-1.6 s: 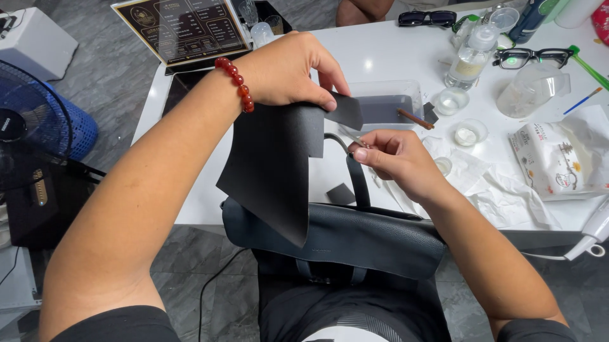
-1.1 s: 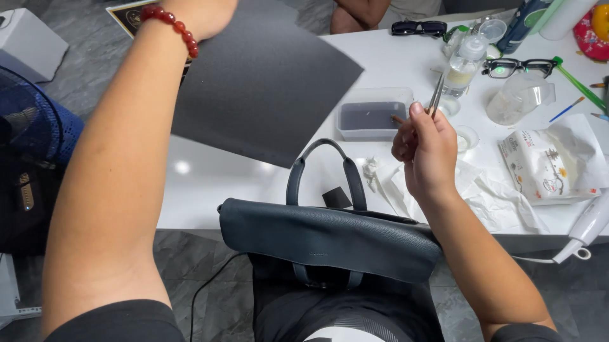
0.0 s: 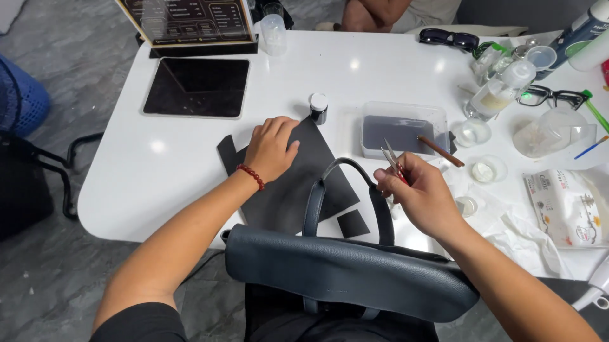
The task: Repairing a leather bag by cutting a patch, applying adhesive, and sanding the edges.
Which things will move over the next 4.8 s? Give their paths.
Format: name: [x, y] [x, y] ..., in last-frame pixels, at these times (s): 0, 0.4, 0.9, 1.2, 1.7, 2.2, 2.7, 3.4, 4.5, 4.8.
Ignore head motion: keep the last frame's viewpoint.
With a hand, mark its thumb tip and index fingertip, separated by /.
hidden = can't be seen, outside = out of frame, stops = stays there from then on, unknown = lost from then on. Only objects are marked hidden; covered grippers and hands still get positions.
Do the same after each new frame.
large black sandpaper sheet: [293, 176] [283, 179] [288, 170] [289, 149] [290, 151] [289, 149] [294, 145] [300, 128] [301, 117] [301, 117]
small sandpaper square with yellow back: [353, 224] [353, 224] [353, 224] [353, 224] [353, 224] [353, 224] [353, 224] [353, 224] [353, 210] [345, 193]
red thread snips: [394, 164] [402, 171] [405, 170] [408, 169] [409, 170] [413, 171] [407, 168] [421, 177] [514, 228] [497, 223]
small dark bottle with white cap: [318, 108] [306, 106] [289, 149] [292, 124] [297, 126] [312, 102] stops
left hand: [294, 144]/[298, 124] [315, 115]/[301, 97] [296, 156]/[286, 138] [300, 133]/[290, 117] [302, 141]/[293, 115] [258, 142]/[223, 112] [248, 144]/[240, 131] [265, 104]/[263, 95] [347, 206]/[350, 194] [342, 192]/[343, 180]
right hand: [379, 177]/[390, 185] [383, 177]/[394, 188] [386, 175]/[391, 189] [391, 175]/[392, 188] [388, 179]/[387, 192] [389, 178]/[389, 191] [389, 175]/[388, 189] [402, 175]/[400, 189] [506, 224]/[516, 207] [503, 217]/[525, 200]

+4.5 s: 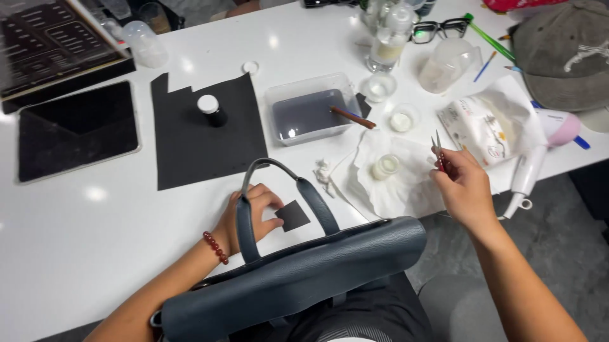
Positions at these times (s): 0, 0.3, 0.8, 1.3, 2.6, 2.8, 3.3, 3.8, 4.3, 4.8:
small sandpaper square with yellow back: [292, 216] [284, 200] [267, 212] [258, 266] outside outside outside outside outside outside
red thread snips: [442, 157] [431, 157] [407, 160] stops
navy leather bag: [295, 280] [295, 280] [295, 280] [295, 280] [295, 280] [302, 284] [290, 297] [282, 325] outside outside
left hand: [281, 224]/[278, 210] [270, 211]/[267, 196] [253, 221]/[249, 209] [259, 274]/[258, 264] outside outside outside outside outside outside
right hand: [431, 173]/[434, 151] [426, 166]/[439, 143] [494, 158]/[471, 158] [377, 250]/[348, 238] outside [325, 326]/[302, 329] [339, 310]/[323, 309] [334, 287]/[318, 277] outside [411, 325]/[400, 310]

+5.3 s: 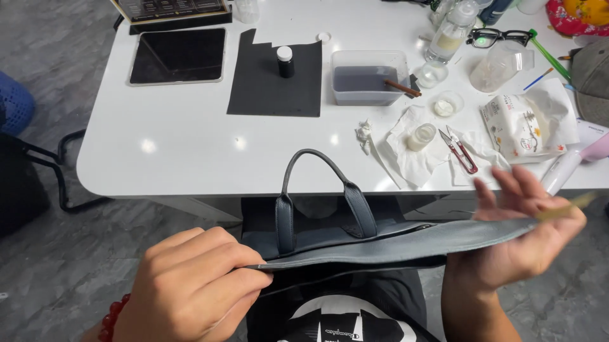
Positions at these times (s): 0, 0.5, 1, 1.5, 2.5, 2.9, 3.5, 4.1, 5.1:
small sandpaper square with yellow back: [565, 208] [526, 176] hidden hidden [463, 164] [366, 257] [355, 267] [373, 296] [378, 279]
navy leather bag: [357, 245] [347, 231] [333, 240] [318, 241] [301, 233] [307, 223] [309, 214] [317, 215] [320, 225]
left hand: [260, 274]/[256, 273] [260, 262]/[261, 238] [219, 314]/[252, 271] [238, 290]/[276, 251] [272, 319]/[306, 292] [287, 307]/[316, 277] [335, 310]/[336, 281] [342, 299]/[348, 286] [343, 297]/[345, 282]
right hand: [563, 211]/[535, 197] [537, 193]/[502, 209] [513, 161]/[494, 177] [532, 152]/[510, 124] [475, 177]/[463, 174] [374, 264]/[379, 259] [361, 285]/[362, 273] [374, 309]/[374, 292] [376, 292]/[378, 276]

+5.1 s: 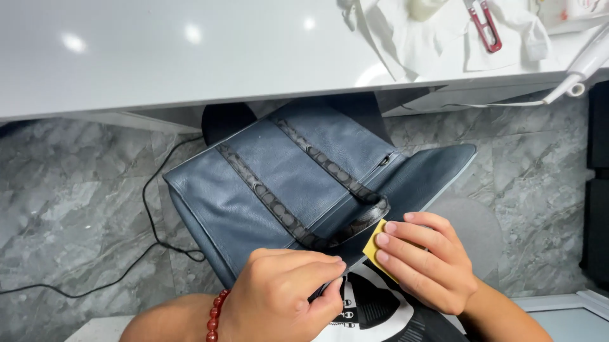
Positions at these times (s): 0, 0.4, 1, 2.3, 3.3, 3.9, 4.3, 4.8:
small sandpaper square with yellow back: [378, 248] [380, 245] [379, 245] [376, 262] [379, 253] [396, 226] [396, 227] [429, 206]
navy leather bag: [300, 190] [311, 190] [320, 185] [328, 180] [334, 182] [326, 187] [331, 182] [331, 185]
left hand: [337, 280]/[339, 265] [346, 279]/[350, 263] [349, 278]/[354, 260] [351, 275]/[356, 262] [339, 281]/[345, 267] [328, 274]/[338, 262] [333, 275]/[341, 263] [326, 269]/[336, 255]
right hand: [376, 262]/[378, 246] [380, 261]/[384, 246] [388, 260]/[389, 242] [385, 267]/[386, 249] [387, 264]/[391, 245] [395, 234]/[404, 224] [397, 234]/[408, 225] [424, 211]/[434, 206]

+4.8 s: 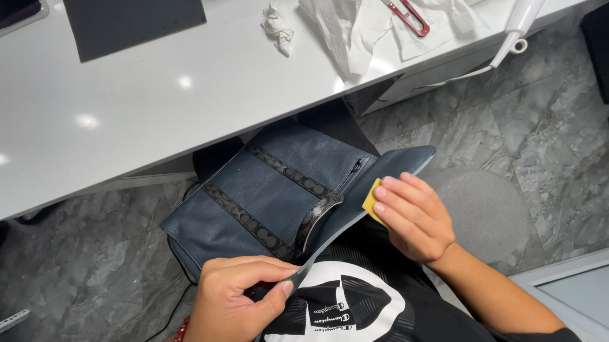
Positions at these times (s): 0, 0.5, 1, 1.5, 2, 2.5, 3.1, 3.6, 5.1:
small sandpaper square with yellow back: [374, 200] [362, 198] [371, 191] [363, 198] [379, 186] [398, 168] [375, 201] [327, 265] [310, 278]
navy leather bag: [278, 204] [269, 206] [271, 204] [272, 201] [277, 203] [279, 202] [280, 207] [267, 215] [259, 221]
left hand: [288, 283]/[295, 268] [290, 285]/[296, 274] [289, 285]/[295, 274] [290, 289]/[296, 274] [290, 290]/[297, 278] [300, 294]/[302, 283] [298, 291]/[302, 279] [296, 291]/[300, 277] [287, 295]/[291, 286]
right hand: [373, 206]/[376, 200] [362, 208]/[364, 203] [375, 200]/[372, 194] [368, 204]/[368, 199] [387, 190]/[386, 183] [400, 180]/[398, 170] [383, 209]/[378, 202] [334, 271]/[332, 261] [328, 287]/[321, 276]

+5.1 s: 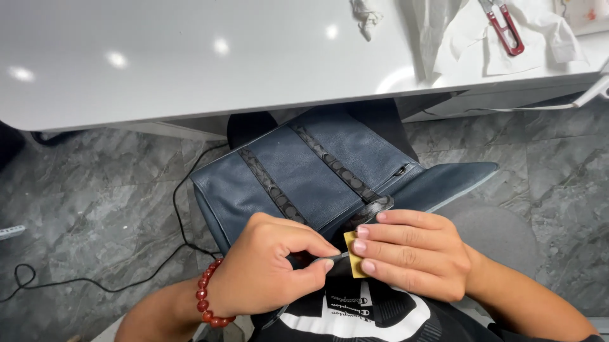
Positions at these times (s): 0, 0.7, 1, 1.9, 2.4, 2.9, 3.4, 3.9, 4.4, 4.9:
small sandpaper square with yellow back: [356, 254] [362, 239] [361, 232] [373, 226] [373, 229] [345, 240] [368, 233] [406, 222] [380, 226] [356, 246]
left hand: [328, 264]/[333, 256] [327, 256]/[333, 250] [321, 253]/[327, 245] [321, 252]/[328, 243] [319, 251]/[327, 241] [322, 253]/[327, 244] [319, 258]/[325, 246] [314, 259]/[321, 246] [316, 258]/[324, 249] [321, 262]/[326, 253]
right hand: [372, 266]/[370, 253] [377, 252]/[372, 240] [374, 249]/[369, 235] [376, 236]/[381, 227] [375, 232]/[376, 223] [358, 253]/[356, 240] [380, 243]/[379, 230] [410, 230]/[410, 224] [385, 241]/[383, 228] [369, 254]/[369, 241]

